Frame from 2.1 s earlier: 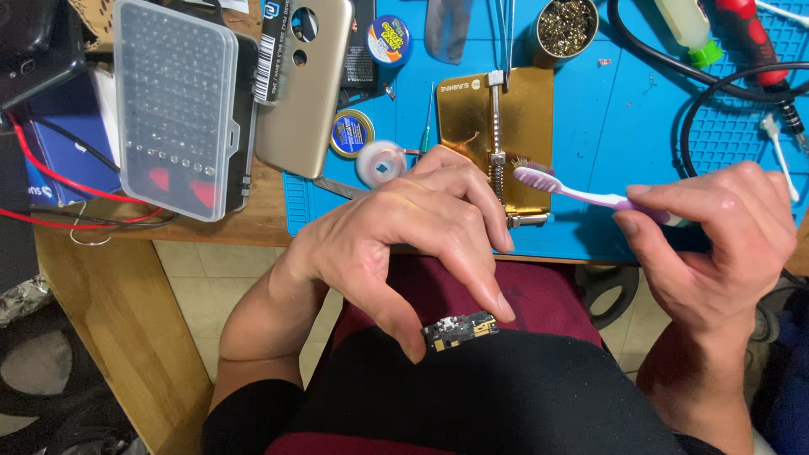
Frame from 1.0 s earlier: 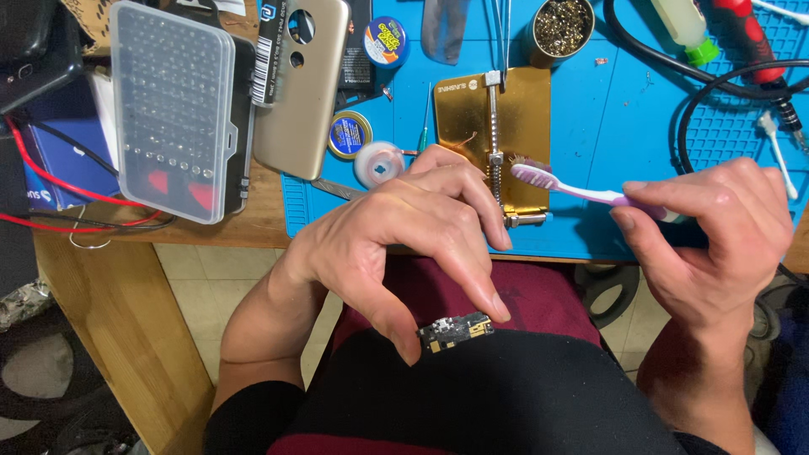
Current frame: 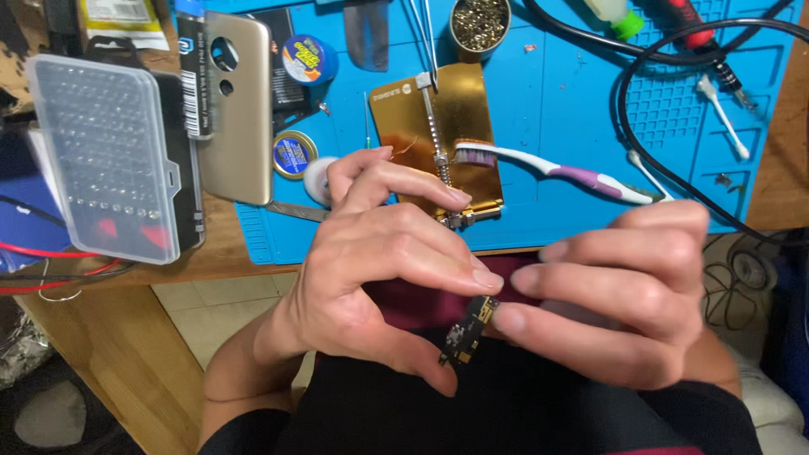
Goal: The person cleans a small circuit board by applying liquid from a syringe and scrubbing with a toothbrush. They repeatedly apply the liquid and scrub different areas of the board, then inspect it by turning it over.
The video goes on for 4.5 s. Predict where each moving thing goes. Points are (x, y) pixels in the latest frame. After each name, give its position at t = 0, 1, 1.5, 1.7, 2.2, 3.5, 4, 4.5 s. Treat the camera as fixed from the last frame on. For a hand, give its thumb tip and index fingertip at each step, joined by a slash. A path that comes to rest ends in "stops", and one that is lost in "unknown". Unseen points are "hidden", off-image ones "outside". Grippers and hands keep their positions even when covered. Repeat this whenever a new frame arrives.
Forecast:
small black circuit board: (468, 331) (526, 320) (525, 319) (525, 317) (525, 315) (480, 272) (424, 223) (428, 232)
purple and white toothbrush: (559, 172) (559, 172) (559, 172) (559, 172) (559, 172) (559, 172) (562, 179) (553, 220)
left hand: (451, 387)/(479, 282) (498, 334)/(535, 290) (498, 328)/(533, 291) (499, 326)/(533, 292) (494, 317)/(534, 288) (484, 306)/(493, 237) (447, 263)/(414, 191) (452, 264)/(424, 197)
right hand: (527, 319)/(506, 309) (570, 330)/(564, 329) (564, 328)/(566, 328) (562, 325)/(566, 328) (565, 325)/(564, 331) (520, 258)/(505, 248) (537, 177)/(567, 163) (534, 222)/(546, 208)

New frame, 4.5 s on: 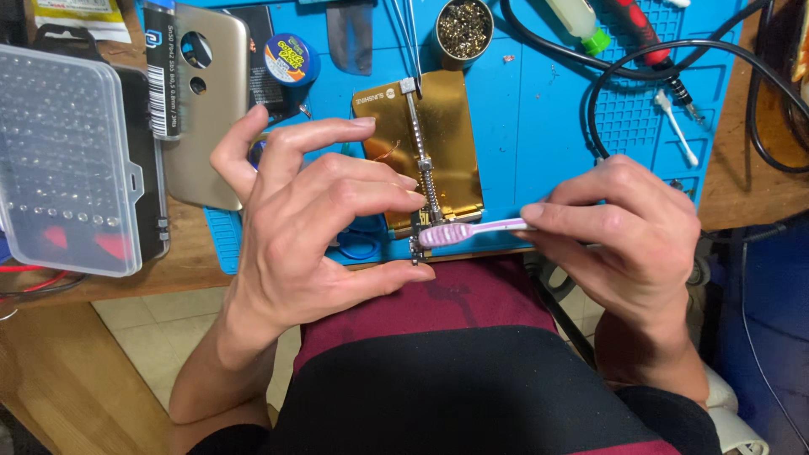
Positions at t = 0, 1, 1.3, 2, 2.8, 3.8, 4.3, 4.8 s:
small black circuit board: (418, 236) (312, 225) (311, 271) (335, 293) (354, 284) (361, 281) (362, 271) (369, 266)
purple and white toothbrush: (536, 222) (532, 145) stops
syringe with green needle hub: (368, 178) (368, 178) (299, 201) (538, 251) (503, 279) (503, 277) (511, 274) (494, 260)
left hand: (444, 268)/(413, 201) (331, 262)/(289, 187) (322, 317)/(304, 231) (343, 342)/(334, 253) (353, 331)/(360, 246) (361, 326)/(367, 241) (368, 314)/(370, 232) (374, 306)/(372, 227)
right hand: (516, 225)/(528, 212) (441, 214)/(448, 196) (333, 225)/(364, 235) (606, 273)/(610, 244) (580, 279)/(586, 264) (577, 276)/(591, 266) (594, 278)/(616, 262) (559, 258)/(587, 234)

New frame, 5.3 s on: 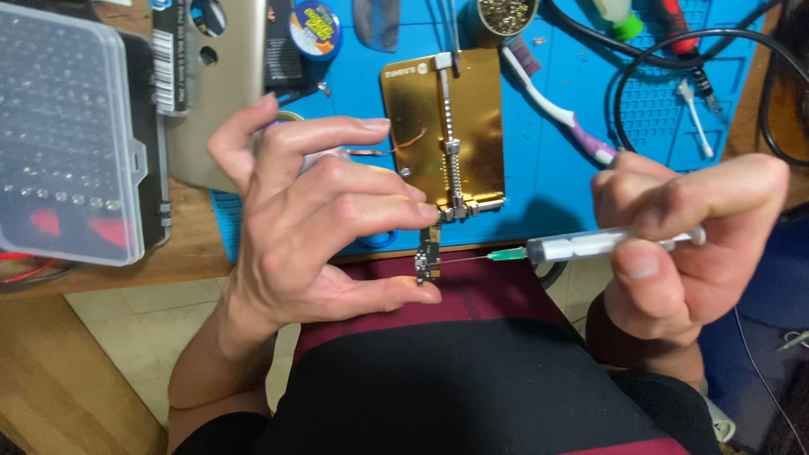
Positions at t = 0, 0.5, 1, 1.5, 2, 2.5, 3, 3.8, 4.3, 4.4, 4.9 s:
small black circuit board: (429, 254) (427, 252) (428, 242) (464, 204) (475, 218) (476, 223) (478, 225) (477, 226) (465, 226) (468, 223) (471, 230)
purple and white toothbrush: (575, 128) (575, 128) (575, 128) (587, 127) (685, 160) (572, 217) (552, 229) (543, 227) (560, 231) (560, 219) (549, 236)
syringe with green needle hub: (584, 245) (582, 247) (607, 209) (519, 189) stops
left hand: (440, 293)/(428, 213) (439, 290)/(430, 213) (439, 280)/(428, 204) (486, 235)/(453, 169) (498, 257)/(468, 185) (501, 263)/(469, 185) (498, 265)/(470, 189) (498, 270)/(469, 192) (489, 259)/(457, 193) stops
right hand: (636, 240)/(673, 218) (632, 240)/(670, 223) (639, 219)/(688, 208) (568, 153)/(604, 136) (672, 173)/(678, 159) (568, 232)/(565, 202) (542, 244)/(542, 213) (534, 240)/(533, 210) (547, 247)/(548, 218) (551, 233)/(548, 204) (539, 251)/(537, 223)

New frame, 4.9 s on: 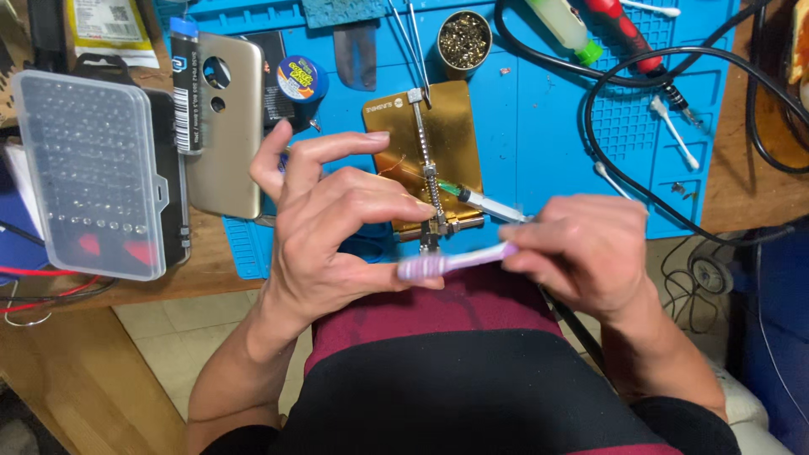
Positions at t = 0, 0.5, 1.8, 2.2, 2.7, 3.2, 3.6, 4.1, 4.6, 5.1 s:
small black circuit board: (430, 244) (430, 254) (434, 256) (456, 261) (470, 277) (463, 277) (435, 251) (428, 242) stops
purple and white toothbrush: (512, 249) (583, 213) (625, 217) (550, 259) (496, 259) (507, 267) (554, 241) (558, 234) (546, 231) (541, 232)
left hand: (447, 271)/(422, 211) (447, 293)/(425, 222) (449, 297)/(430, 225) (474, 293)/(441, 232) (505, 299)/(454, 235) (492, 300)/(448, 238) (464, 263)/(435, 222) (458, 274)/(418, 207) (454, 269)/(412, 208) (456, 278)/(417, 214)
right hand: (505, 263)/(506, 237) (585, 223)/(583, 198) (627, 227)/(611, 196) (508, 279)/(496, 256) (478, 275)/(483, 298) (488, 280)/(475, 274) (553, 241)/(548, 234) (559, 235)/(551, 225) (547, 237)/(531, 223) (540, 243)/(526, 224)

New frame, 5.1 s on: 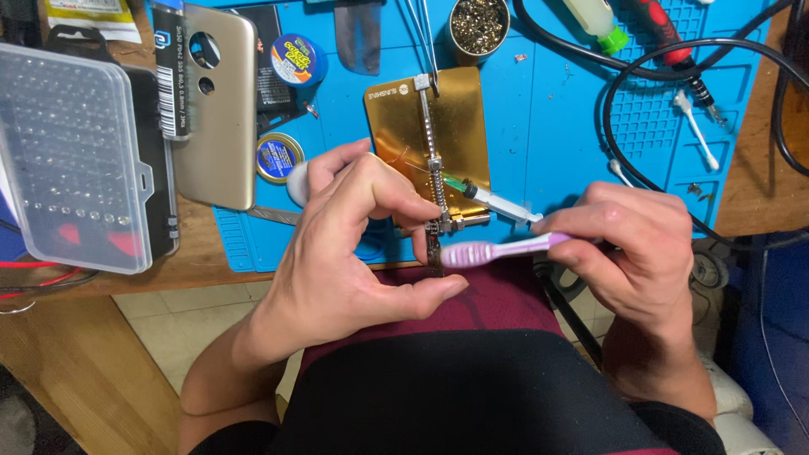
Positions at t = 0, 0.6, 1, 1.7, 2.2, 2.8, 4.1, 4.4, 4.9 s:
purple and white toothbrush: (556, 239) (554, 241) (574, 229) (566, 241) (588, 236) (550, 243) (562, 235) (562, 239) (577, 237)
left hand: (465, 287)/(425, 218) (469, 295)/(428, 220) (471, 294)/(434, 221) (472, 294)/(438, 221) (475, 292)/(445, 219) (475, 289)/(446, 212) (468, 287)/(437, 208) (466, 287)/(438, 208) (470, 281)/(435, 202)
right hand: (555, 250)/(539, 227) (550, 249)/(539, 230) (574, 234)/(553, 217) (559, 253)/(547, 228) (596, 236)/(584, 212) (556, 251)/(554, 225) (562, 240)/(568, 218) (562, 244)/(568, 222) (583, 241)/(582, 218)

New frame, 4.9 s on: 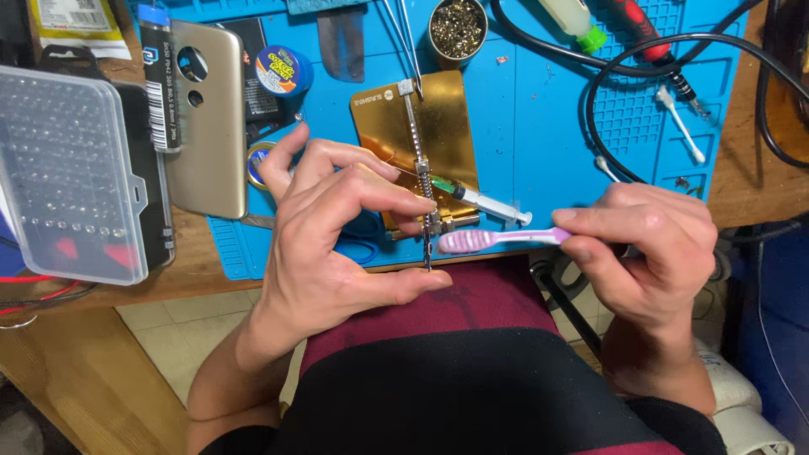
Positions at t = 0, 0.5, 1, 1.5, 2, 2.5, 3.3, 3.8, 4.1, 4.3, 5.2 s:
purple and white toothbrush: (560, 235) (560, 233) (555, 233) (531, 233) (517, 240) (512, 239) (524, 248) (524, 244) (523, 240) (522, 247) (598, 206)
left hand: (453, 282)/(417, 206) (459, 273)/(423, 205) (462, 273)/(426, 205) (459, 288)/(428, 210) (456, 286)/(430, 212) (454, 286)/(429, 208) (451, 283)/(428, 208) (454, 281)/(431, 209) (454, 276)/(429, 205) (454, 275)/(429, 207) (457, 294)/(436, 217)
right hand: (565, 239)/(565, 216) (557, 233)/(565, 214) (550, 235)/(560, 215) (535, 239)/(535, 217) (520, 248)/(523, 222) (520, 249)/(519, 223) (519, 260)/(514, 226) (517, 252)/(515, 224) (519, 248)/(515, 221) (521, 257)/(512, 227) (600, 214)/(598, 190)

